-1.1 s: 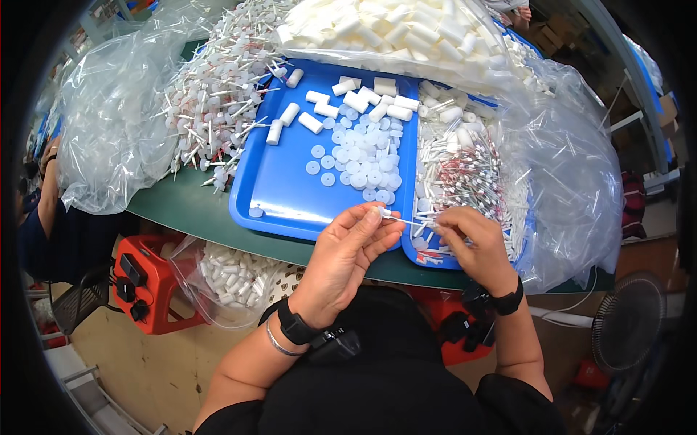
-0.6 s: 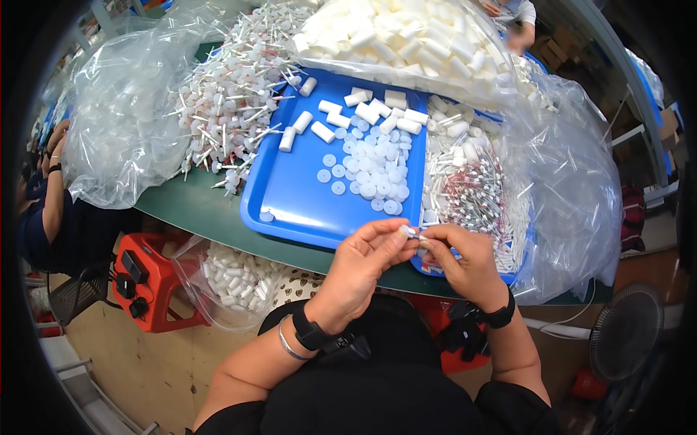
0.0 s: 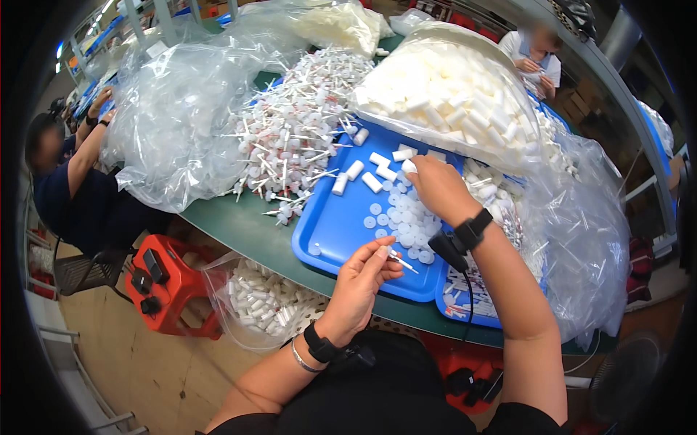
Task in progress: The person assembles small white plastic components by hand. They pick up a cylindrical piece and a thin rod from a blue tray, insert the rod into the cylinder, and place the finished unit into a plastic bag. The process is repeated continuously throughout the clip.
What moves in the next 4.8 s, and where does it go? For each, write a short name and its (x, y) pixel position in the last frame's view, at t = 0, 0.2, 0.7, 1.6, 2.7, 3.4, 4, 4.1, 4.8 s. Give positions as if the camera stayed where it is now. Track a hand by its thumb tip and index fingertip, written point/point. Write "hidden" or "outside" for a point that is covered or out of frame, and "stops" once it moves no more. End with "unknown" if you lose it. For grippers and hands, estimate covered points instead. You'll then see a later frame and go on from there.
thin rod with translucent round cap: (400, 260) (399, 258) (416, 272) (424, 288) (410, 288) stops
white plastic cylinder: (409, 167) (409, 172) (428, 263) (432, 291) (427, 293) (411, 294) (412, 293) (411, 291) (412, 298)
left hand: (383, 248)/(394, 240) (382, 246)/(397, 239) (399, 258)/(414, 250) (420, 288)/(426, 271) (424, 282)/(431, 284) (422, 294)/(434, 265) (402, 271)/(428, 262) (401, 269)/(428, 260) (399, 269)/(431, 267)
right hand: (416, 175)/(419, 175) (415, 175)/(418, 173) (421, 273)/(432, 259) (440, 295)/(440, 287) (447, 312)/(451, 293) (413, 308)/(416, 288) (404, 302)/(413, 286) (403, 301)/(413, 286) (422, 290)/(403, 305)

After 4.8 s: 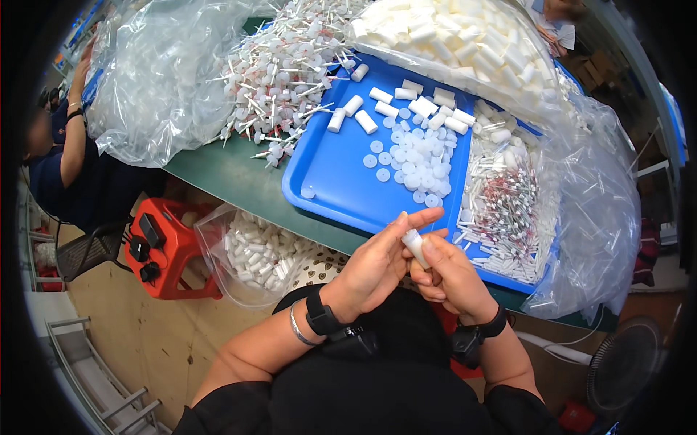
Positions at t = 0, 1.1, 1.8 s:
thin rod with translucent round cap: (409, 236) (364, 258) hidden
white plastic cylinder: (417, 248) (372, 274) hidden
left hand: (403, 213)/(439, 213) (355, 238)/(386, 260) (418, 211)/(423, 196)
right hand: (428, 239)/(407, 256) (390, 281)/(378, 272) (497, 235)/(499, 231)

